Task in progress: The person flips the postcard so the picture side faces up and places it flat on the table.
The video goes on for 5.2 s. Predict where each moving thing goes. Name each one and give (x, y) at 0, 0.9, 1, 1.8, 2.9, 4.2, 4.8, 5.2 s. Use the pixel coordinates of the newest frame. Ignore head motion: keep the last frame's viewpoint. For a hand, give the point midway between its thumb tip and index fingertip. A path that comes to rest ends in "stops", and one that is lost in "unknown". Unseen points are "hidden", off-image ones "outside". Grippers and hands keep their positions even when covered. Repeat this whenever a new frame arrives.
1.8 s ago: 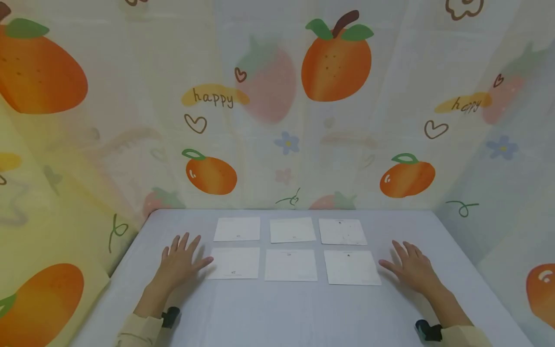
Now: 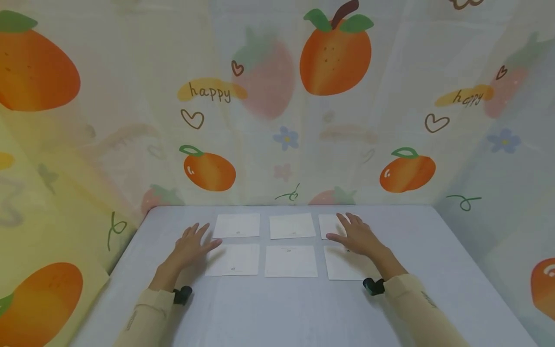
left hand: (210, 233) (216, 227) (216, 226) (218, 220) (221, 216) (215, 224) (213, 218) (209, 214)
right hand: (328, 225) (301, 218) (297, 217) (273, 215) (253, 213) (251, 220) (253, 220) (252, 214)

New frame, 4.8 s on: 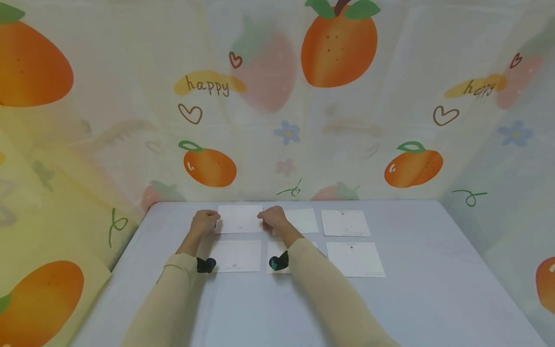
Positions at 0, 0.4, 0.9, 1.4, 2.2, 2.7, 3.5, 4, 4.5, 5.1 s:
right hand: (255, 216) (254, 211) (257, 209) (260, 203) (261, 204) (260, 207) (258, 214) (259, 218) (259, 220) (259, 223)

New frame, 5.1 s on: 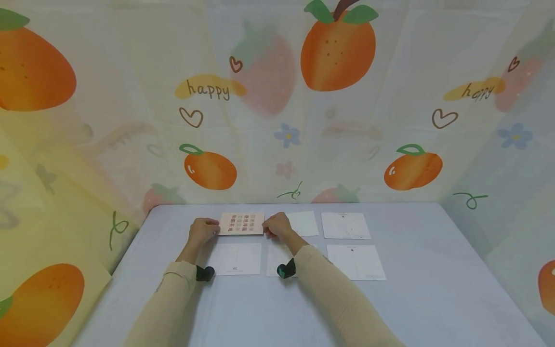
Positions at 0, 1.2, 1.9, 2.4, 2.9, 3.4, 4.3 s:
left hand: (214, 226) (233, 218) (253, 221) (263, 223) (268, 224) stops
right hand: (259, 226) (273, 214) (294, 209) (302, 214) (306, 220) (309, 221) (310, 222)

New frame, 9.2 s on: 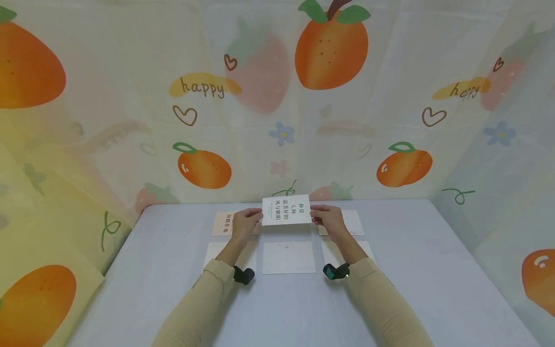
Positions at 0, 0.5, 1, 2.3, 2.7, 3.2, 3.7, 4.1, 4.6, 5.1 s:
white postcard with dark text: (286, 209) (286, 209) (286, 209) (286, 218) stops
left hand: (258, 211) (257, 210) (258, 210) (260, 223) (260, 224) (259, 224) (269, 217) (285, 217) (307, 219) (317, 224)
right hand: (305, 209) (305, 209) (305, 209) (303, 219) (303, 220) (304, 221) (317, 213) (330, 212) (347, 217) (351, 220)

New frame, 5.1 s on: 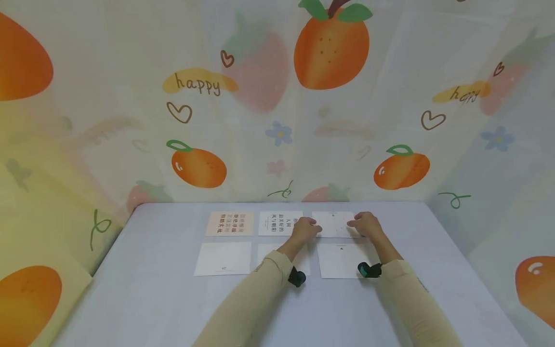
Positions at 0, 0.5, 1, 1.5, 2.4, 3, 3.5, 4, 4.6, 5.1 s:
left hand: (313, 226) (311, 225) (310, 226) (308, 222) (307, 216) (306, 215) (306, 213) (305, 212) (306, 213) (307, 219)
right hand: (347, 222) (349, 220) (350, 222) (353, 216) (353, 210) (354, 207) (355, 206) (355, 208) (355, 211) (354, 216)

